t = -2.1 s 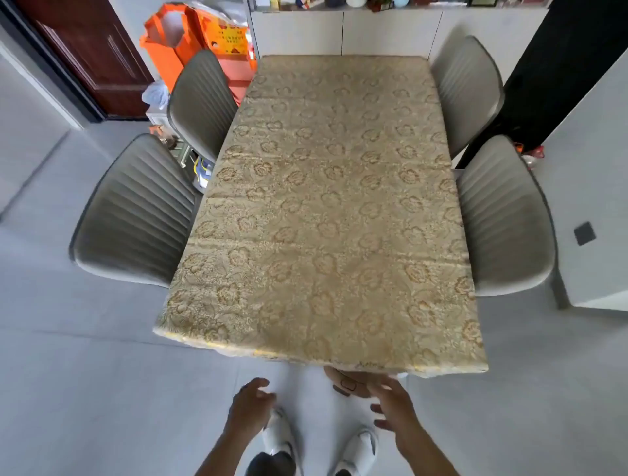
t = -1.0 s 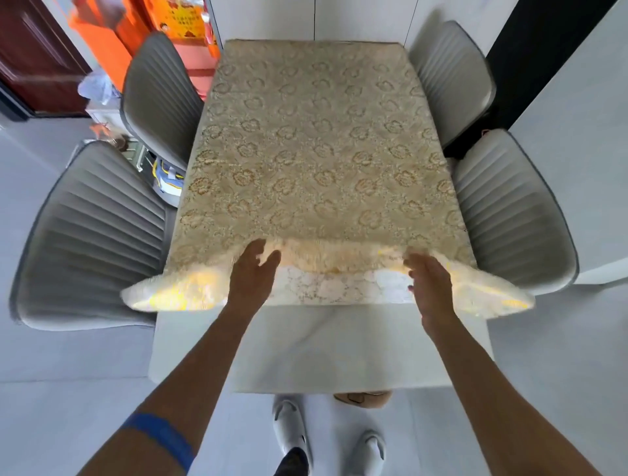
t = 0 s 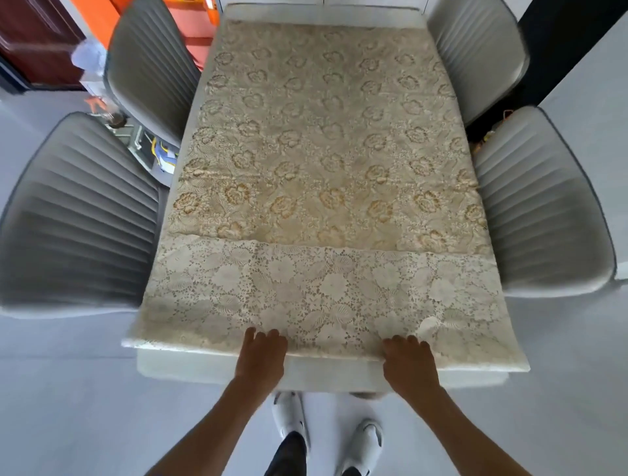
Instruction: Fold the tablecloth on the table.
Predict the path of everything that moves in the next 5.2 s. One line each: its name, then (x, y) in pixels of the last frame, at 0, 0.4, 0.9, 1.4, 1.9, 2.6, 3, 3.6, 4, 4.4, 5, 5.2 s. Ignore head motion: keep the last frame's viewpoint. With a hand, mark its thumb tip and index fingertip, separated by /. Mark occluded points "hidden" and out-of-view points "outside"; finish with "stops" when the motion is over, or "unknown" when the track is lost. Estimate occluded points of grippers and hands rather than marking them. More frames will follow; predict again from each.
gold and cream lace tablecloth: (329, 191) (339, 224) (331, 217) (335, 215) (336, 205) (333, 179) (339, 222) (332, 215) (334, 216) (336, 208) stops
left hand: (273, 358)/(280, 345) (279, 383)/(280, 365) (265, 312)/(275, 281) (261, 315)/(259, 309) (248, 235)/(257, 225) (266, 333)/(277, 311) (287, 360)/(295, 350) (269, 217)/(273, 193) (266, 226)/(265, 213) (258, 125)/(250, 102) (283, 342)/(292, 314) (281, 329)/(284, 322)
right hand: (405, 396)/(400, 379) (401, 391)/(393, 375) (407, 323)/(405, 300) (412, 318)/(406, 296) (447, 244)/(442, 244) (401, 319)/(398, 320) (403, 353)/(398, 347) (397, 220)/(390, 193) (399, 225)/(398, 220) (422, 139)/(432, 114) (376, 341)/(368, 309) (370, 326)/(367, 321)

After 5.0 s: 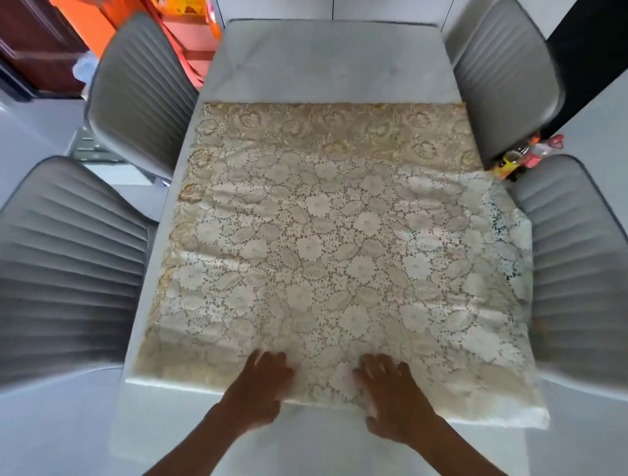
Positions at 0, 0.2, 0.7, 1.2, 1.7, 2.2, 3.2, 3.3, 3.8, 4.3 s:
gold and cream lace tablecloth: (339, 260) (339, 265) (330, 310) (336, 260) (327, 249) (309, 240) (312, 288) (314, 299) (329, 283) (329, 283)
left hand: (269, 431)/(282, 391) (269, 413)/(272, 400) (278, 414)/(282, 401) (277, 216)/(288, 188) (276, 214)/(279, 212) (231, 162)/(227, 133) (290, 439)/(292, 423) (285, 437)/(288, 435) (287, 440)/(295, 415) (278, 217)/(293, 196)
right hand: (377, 435)/(369, 389) (370, 415)/(367, 405) (373, 393)/(376, 409) (408, 229)/(399, 195) (419, 237)/(408, 226) (390, 167)/(387, 133) (424, 446)/(411, 425) (428, 473)/(415, 449) (408, 432)/(397, 412) (393, 224)/(386, 212)

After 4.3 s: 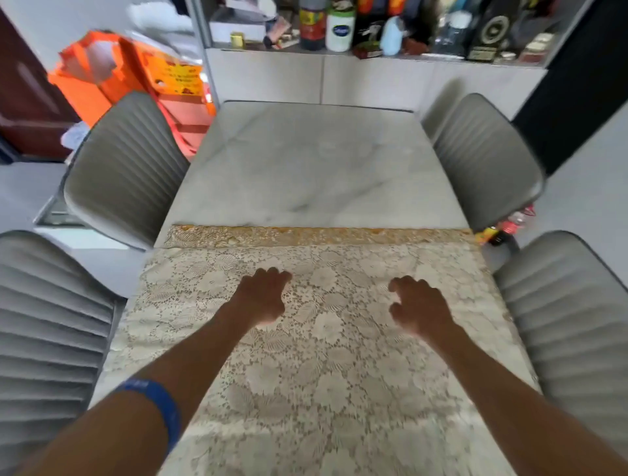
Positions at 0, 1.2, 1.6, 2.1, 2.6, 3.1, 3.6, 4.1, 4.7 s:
gold and cream lace tablecloth: (324, 353) (333, 344) (341, 337) (338, 329) (339, 324) (303, 328) (303, 328) (323, 340) (337, 438)
left hand: (271, 297)/(288, 272) (244, 251)/(248, 252) (245, 243)/(248, 235) (299, 233)/(300, 226) (293, 230)/(296, 229) (395, 286)/(392, 267) (408, 289)/(398, 265) (423, 272)/(419, 230) (555, 406)/(541, 410)
right hand: (399, 302)/(390, 288) (400, 246)/(406, 246) (425, 238)/(418, 236) (418, 233)/(418, 232) (415, 226)/(418, 230) (414, 259)/(416, 245) (447, 264)/(462, 250) (468, 276)/(464, 261) (521, 427)/(520, 418)

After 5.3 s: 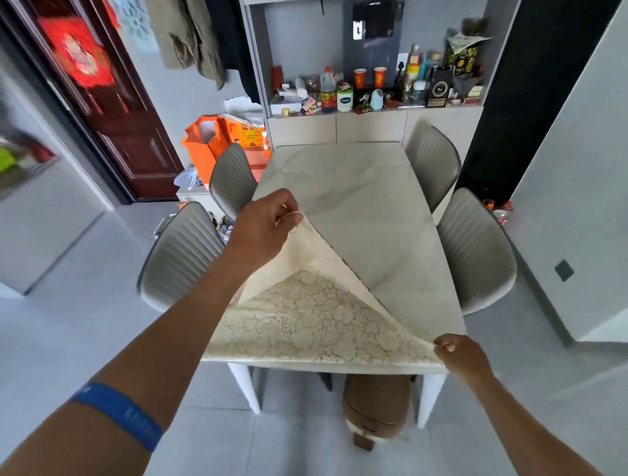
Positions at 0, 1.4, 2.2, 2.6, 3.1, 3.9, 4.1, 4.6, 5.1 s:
gold and cream lace tablecloth: (304, 309) (251, 370) (303, 452) outside outside (247, 458) outside outside (230, 449)
left hand: (297, 216)/(291, 218) outside outside outside outside outside outside outside outside
right hand: (437, 348)/(434, 348) (294, 347)/(277, 347) (335, 418)/(304, 421) (363, 447)/(383, 439) outside outside outside outside outside

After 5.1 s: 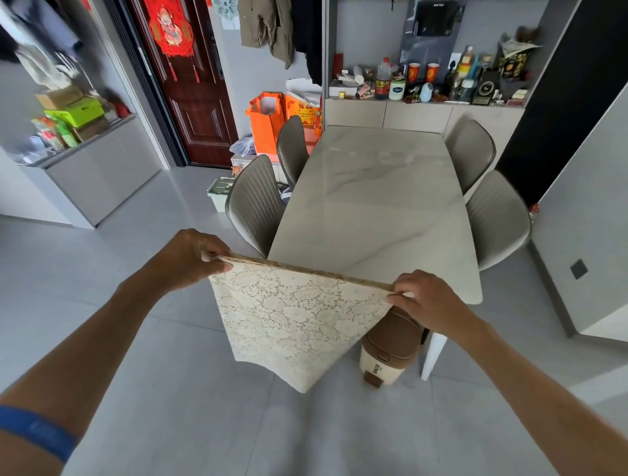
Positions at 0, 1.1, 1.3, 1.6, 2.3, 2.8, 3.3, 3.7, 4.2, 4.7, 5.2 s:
gold and cream lace tablecloth: (294, 314) (314, 303) (320, 290) (337, 274) (372, 230) (385, 107) (383, 152) (369, 230) (371, 254) (371, 254) (372, 243)
left hand: (227, 269)/(232, 258) (237, 236)/(231, 239) (243, 222)/(240, 220) (270, 186)/(271, 184) (333, 96)/(333, 98) outside (343, 115)/(345, 111) (334, 230)/(334, 229) (322, 234)/(326, 227) (334, 186)/(336, 184) (344, 175)/(340, 177)
right hand: (385, 296)/(390, 298) (402, 242)/(413, 247) (416, 223)/(425, 227) (457, 176)/(459, 178) (464, 93)/(465, 94) outside (437, 108)/(439, 105) (418, 238)/(421, 236) (422, 241)/(412, 238) (377, 199)/(375, 193) (380, 188)/(385, 182)

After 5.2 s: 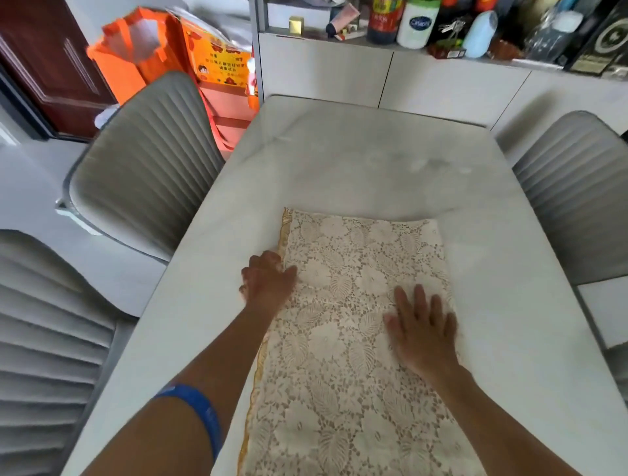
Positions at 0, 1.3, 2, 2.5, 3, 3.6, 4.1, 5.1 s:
gold and cream lace tablecloth: (353, 358) (349, 361) (364, 358) (363, 354) (364, 357) (359, 355) (356, 349) (373, 335)
left hand: (292, 265)/(281, 262) (297, 257)/(294, 258) (311, 257)/(308, 263) (309, 256)/(300, 242) (313, 253)/(311, 256) (296, 252)/(293, 250) (287, 249)/(291, 234) (358, 280)/(348, 251)
right hand: (390, 313)/(400, 286) (392, 311)/(404, 285) (444, 295)/(446, 299) (458, 300)/(453, 299) (434, 299)/(457, 272) (417, 299)/(454, 267) (418, 296)/(438, 278) (408, 258)/(423, 238)

